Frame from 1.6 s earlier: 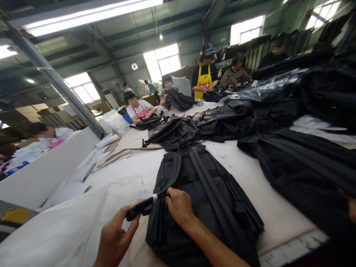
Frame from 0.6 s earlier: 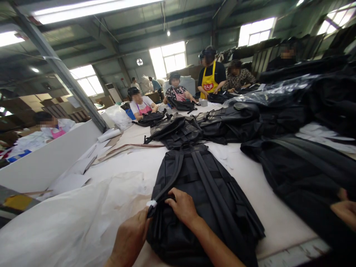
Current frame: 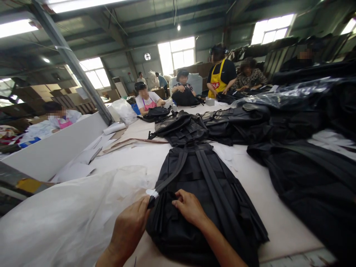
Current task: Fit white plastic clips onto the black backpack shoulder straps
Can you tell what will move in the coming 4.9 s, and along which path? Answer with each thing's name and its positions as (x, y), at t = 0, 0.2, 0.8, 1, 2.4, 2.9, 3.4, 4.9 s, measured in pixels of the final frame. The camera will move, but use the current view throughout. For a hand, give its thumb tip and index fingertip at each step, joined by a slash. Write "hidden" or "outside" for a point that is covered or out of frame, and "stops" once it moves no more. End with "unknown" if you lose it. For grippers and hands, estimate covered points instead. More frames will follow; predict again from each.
white serrated plastic clip: (152, 193) (153, 193) (158, 199) (159, 201) (168, 207) hidden hidden (177, 210)
black backpack shoulder strap: (164, 185) (164, 185) (165, 187) (165, 189) (171, 192) hidden hidden (179, 191)
left hand: (149, 209)/(150, 197) (151, 210)/(151, 197) (158, 218)/(159, 204) (158, 220)/(160, 206) (165, 221)/(165, 206) unknown
right hand: (176, 201)/(175, 197) (173, 197)/(173, 197) (168, 196)/(170, 199) (168, 198)/(169, 200) (172, 212)/(170, 203) unknown

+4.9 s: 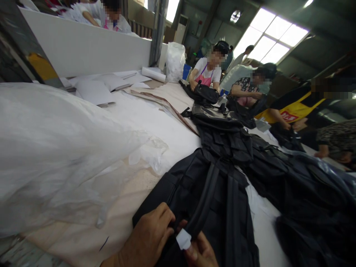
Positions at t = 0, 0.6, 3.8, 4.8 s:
left hand: (165, 227)/(176, 226) (156, 234)/(172, 228) unknown
right hand: (189, 248)/(185, 225) (192, 250)/(187, 228) (208, 251)/(201, 244) (191, 258)/(190, 244)

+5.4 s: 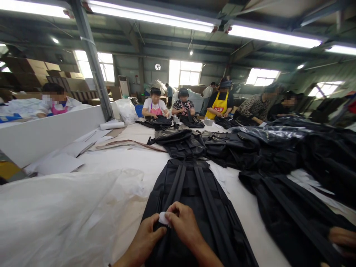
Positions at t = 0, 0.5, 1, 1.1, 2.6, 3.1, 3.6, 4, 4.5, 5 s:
white serrated plastic clip: (164, 218) (178, 225) (163, 225) (162, 225) hidden hidden (204, 234) (204, 234) (208, 231) outside
black backpack shoulder strap: (170, 202) (176, 189) (169, 206) (169, 205) hidden hidden (166, 227) (163, 212) (164, 213) (160, 209)
right hand: (170, 216)/(168, 218) (166, 205)/(166, 203) (173, 228)/(167, 226) (172, 227)/(167, 225) unknown

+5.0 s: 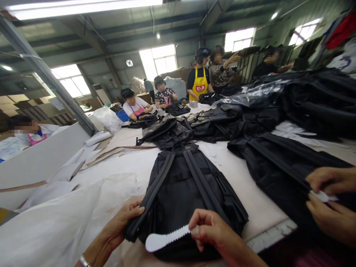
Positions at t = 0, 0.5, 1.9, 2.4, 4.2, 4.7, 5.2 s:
white serrated plastic clip: (167, 239) (179, 210) (169, 200) (136, 192) (140, 193) (118, 206) (128, 209)
black backpack shoulder strap: (147, 202) (151, 204) (154, 195) (152, 199) hidden (156, 193) (161, 183)
left hand: (146, 208)/(151, 205) (151, 211)/(155, 208) (153, 203)/(147, 200) (151, 210)/(151, 211) unknown
right hand: (194, 233)/(192, 229) (187, 221)/(186, 214) (159, 207)/(154, 206) (158, 207)/(158, 211) (168, 210)/(164, 213) (159, 210)/(156, 216) (153, 206)/(151, 197)

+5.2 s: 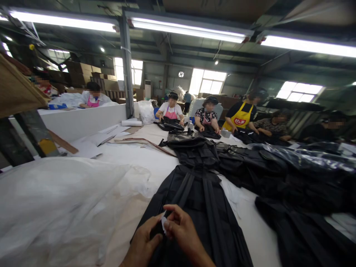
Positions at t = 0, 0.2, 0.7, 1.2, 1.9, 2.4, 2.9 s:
left hand: (160, 237)/(167, 215) (162, 237)/(169, 218) (165, 236)/(171, 219) (161, 234)/(168, 215) (162, 228)/(168, 222) (164, 226)/(166, 218) (164, 224)/(163, 223)
right hand: (165, 223)/(164, 211) (166, 224)/(164, 214) (169, 223)/(169, 219) (168, 221)/(168, 220) (168, 220)/(167, 216) stops

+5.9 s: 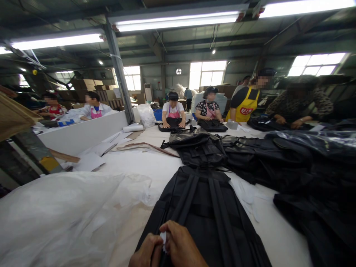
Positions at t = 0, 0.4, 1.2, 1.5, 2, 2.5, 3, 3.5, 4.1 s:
white serrated plastic clip: (164, 239) (165, 246) (167, 246) (164, 245) (164, 242) (160, 244) (160, 239) (163, 242) (159, 237)
black backpack shoulder strap: hidden (180, 213) (181, 205) (181, 204) (177, 212) (179, 204) (178, 205) (177, 216) (180, 203)
right hand: (169, 237)/(160, 235) (168, 238)/(161, 240) (170, 235)/(163, 237) (163, 233)/(159, 234) (178, 241)/(170, 243) (159, 235)/(154, 235) (156, 229)/(153, 230) (172, 240)/(168, 245) (158, 227)/(152, 228)

